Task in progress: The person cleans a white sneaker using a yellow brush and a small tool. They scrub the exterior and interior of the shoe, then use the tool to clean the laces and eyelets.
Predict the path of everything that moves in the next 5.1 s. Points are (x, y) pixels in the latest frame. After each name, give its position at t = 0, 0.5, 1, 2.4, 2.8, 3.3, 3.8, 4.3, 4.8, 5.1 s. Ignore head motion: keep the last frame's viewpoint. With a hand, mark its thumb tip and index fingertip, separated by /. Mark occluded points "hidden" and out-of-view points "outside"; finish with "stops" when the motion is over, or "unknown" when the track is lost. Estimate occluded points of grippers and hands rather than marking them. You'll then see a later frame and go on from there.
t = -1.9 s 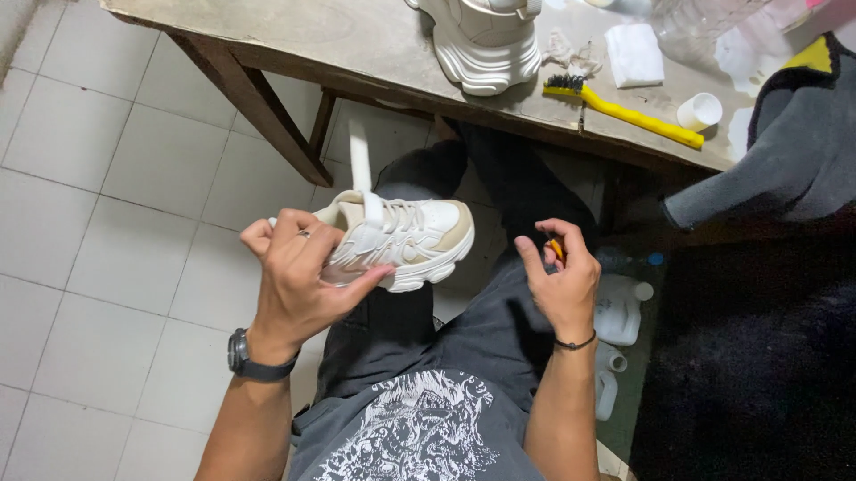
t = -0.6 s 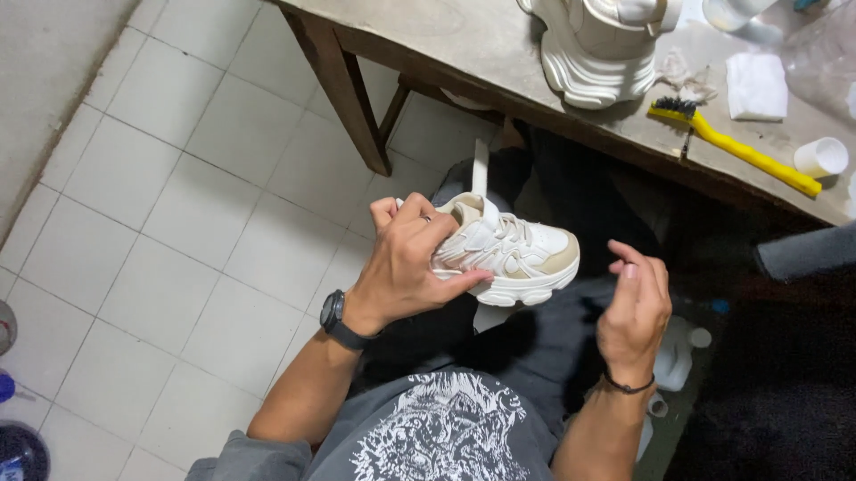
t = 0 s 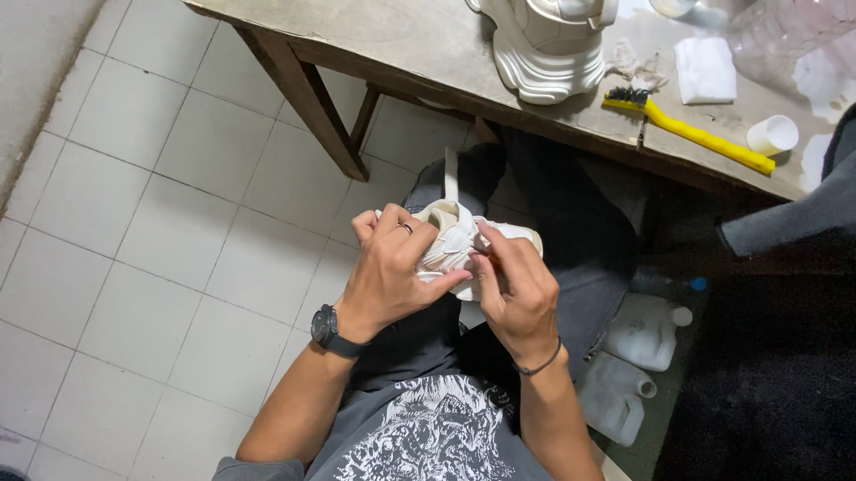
white and beige sneaker: (460, 247) (461, 243) (460, 243) (462, 246) (461, 247) (462, 251) (494, 286) (482, 289) (474, 284) (472, 279)
small orange-handled tool: (487, 257) (493, 260) hidden hidden hidden hidden (604, 298) (580, 307) (569, 303) (569, 296)
left hand: (473, 276)/(434, 250) (471, 270)/(441, 241) (471, 267)/(442, 245) (473, 270)/(442, 251) (472, 272)/(441, 253) (475, 278)/(441, 255) (456, 268)/(442, 271) (436, 281)/(424, 275) (426, 278)/(425, 269) (423, 278)/(423, 266)
right hand: (476, 254)/(478, 227) (470, 252)/(469, 245) (472, 246)/(473, 243) (476, 243)/(479, 242) (478, 246)/(480, 246) (492, 245)/(491, 248) (591, 279)/(585, 263) (554, 296)/(559, 273) (535, 286)/(550, 270) (535, 281)/(548, 266)

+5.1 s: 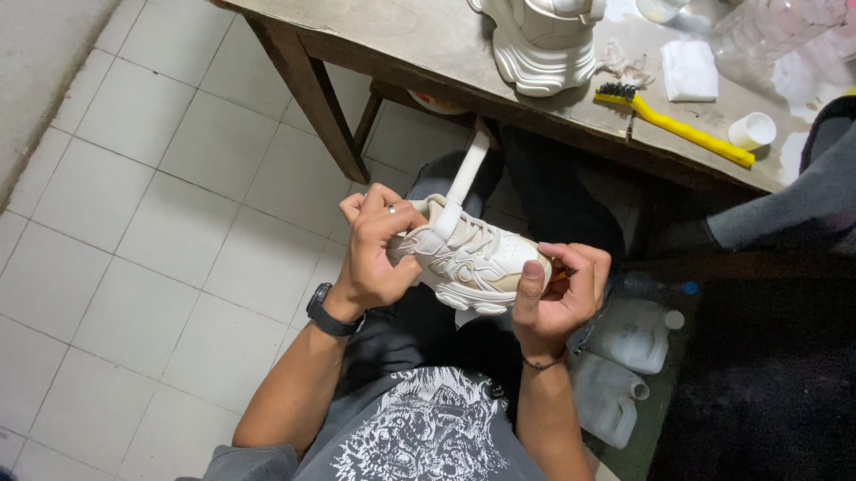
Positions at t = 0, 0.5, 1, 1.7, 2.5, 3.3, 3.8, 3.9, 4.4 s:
white and beige sneaker: (468, 259) (466, 254) (436, 251) (432, 264) (429, 264) (431, 266) (433, 268) (431, 269) (421, 267)
small orange-handled tool: (559, 275) (555, 270) (527, 243) hidden hidden hidden hidden (526, 243) (531, 254)
left hand: (421, 258)/(422, 247) (422, 258)/(421, 242) (434, 258)/(408, 246) (440, 214)/(437, 211) (441, 211)/(437, 205) (460, 223)/(454, 220) (461, 233)/(465, 225) (458, 229)/(460, 224) (400, 283)/(401, 246)
right hand: (528, 260)/(540, 249) (525, 253)/(536, 243) (495, 227)/(501, 219) (460, 218)/(457, 226) (458, 220)/(457, 229) (469, 226)/(466, 236) (509, 203)/(497, 218) (565, 195)/(531, 228) (501, 223)/(502, 216)

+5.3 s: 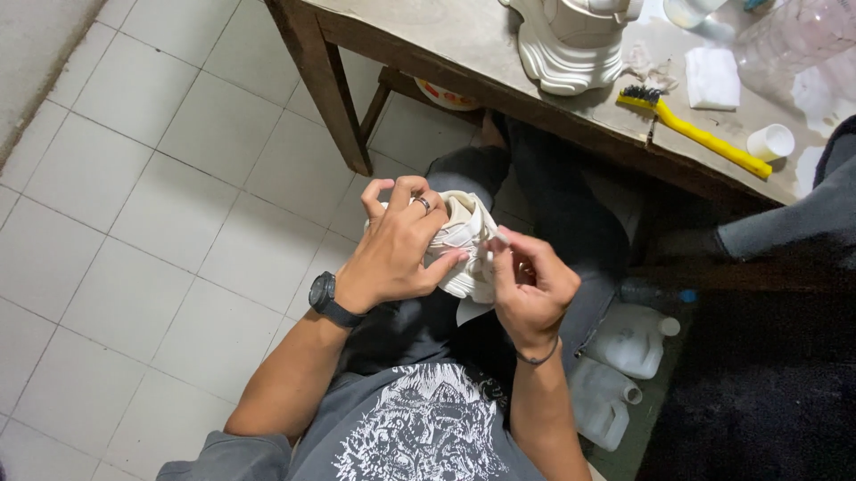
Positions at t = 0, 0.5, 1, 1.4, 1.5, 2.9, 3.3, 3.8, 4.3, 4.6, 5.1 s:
white and beige sneaker: (457, 244) (458, 235) (443, 261) (428, 281) (437, 267) outside stops
white and beige sneaker: (571, 40) (571, 40) (571, 40) (571, 40) (571, 40) outside (449, 236) (448, 216) (440, 229) (430, 225) (425, 228)
small orange-handled tool: (524, 269) hidden hidden hidden hidden hidden (535, 237) (533, 250) hidden hidden hidden
left hand: (464, 254)/(439, 238) (455, 254)/(440, 236) (440, 270)/(412, 256) (424, 276)/(400, 275) (418, 262)/(402, 257) outside (421, 213)/(451, 185) (419, 211)/(423, 219) (411, 238)/(399, 216) (423, 257)/(420, 245) (410, 241)/(421, 263)
right hand: (497, 241)/(496, 236) (462, 245)/(463, 241) (454, 234)/(502, 200) (468, 233)/(486, 211) (478, 242)/(486, 219) (558, 248)/(558, 233) (519, 250)/(530, 191) (483, 248)/(516, 215) (488, 268)/(511, 276) (438, 248)/(448, 231) (416, 255)/(423, 260)

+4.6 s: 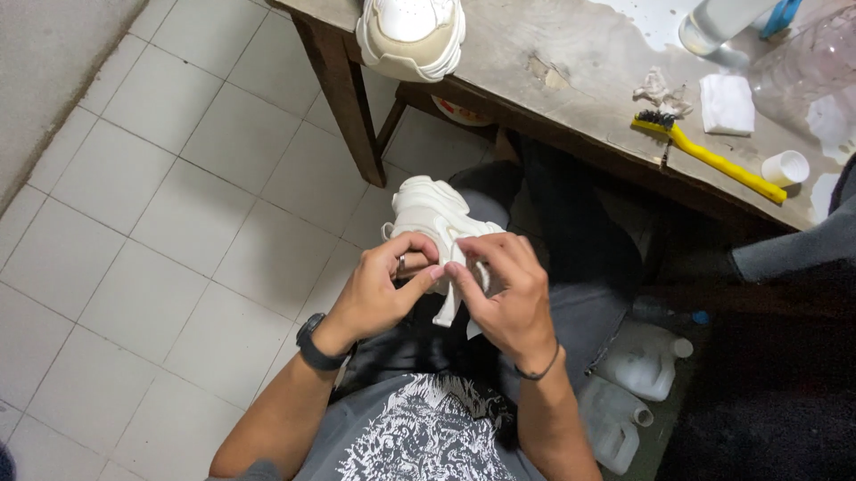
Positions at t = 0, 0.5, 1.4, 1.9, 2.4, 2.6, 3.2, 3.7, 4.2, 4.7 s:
white and beige sneaker: (445, 240) (440, 242) (446, 207) (475, 213) (468, 204) (462, 242) (469, 241) (473, 253) (476, 252) (471, 247)
left hand: (437, 270)/(434, 259) (424, 254)/(433, 276) (421, 217)/(406, 235) (456, 231)/(446, 214) (465, 253)/(462, 223) (479, 240)/(469, 214) (457, 246)/(475, 207) (474, 240)/(484, 213) (479, 244)/(481, 218) (457, 256)/(482, 231)
right hand: (452, 263)/(463, 247) (431, 268)/(437, 274) (420, 349)/(432, 340) (602, 135)/(586, 110) (455, 264)/(488, 191) (465, 260)/(485, 200) (494, 277)/(477, 240) (530, 229)/(512, 231) (522, 217)/(523, 228) (462, 262)/(493, 239)

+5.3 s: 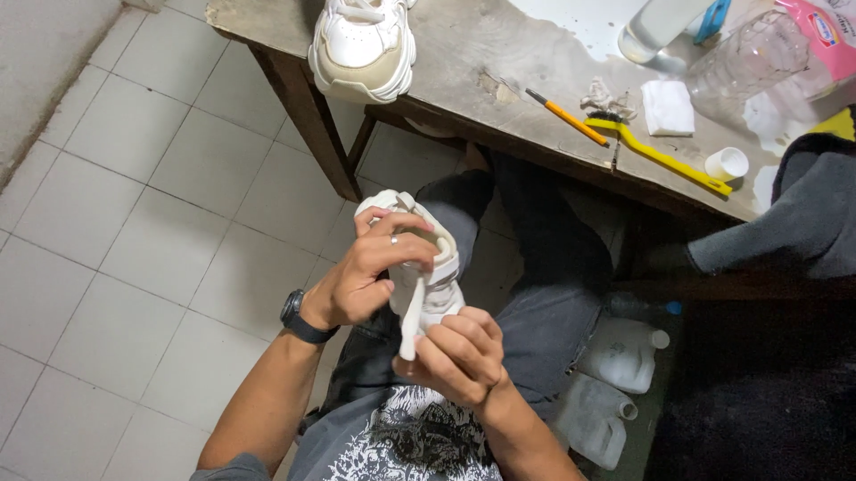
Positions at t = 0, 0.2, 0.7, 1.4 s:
white and beige sneaker: (421, 267) (410, 272) (403, 273) (397, 274)
left hand: (388, 290)/(431, 273) (407, 308)/(408, 279) (401, 295)/(389, 289) (391, 280)/(393, 268)
right hand: (404, 346)/(419, 338) (449, 314)/(448, 314) (454, 269)/(442, 277) (423, 253)/(420, 243)

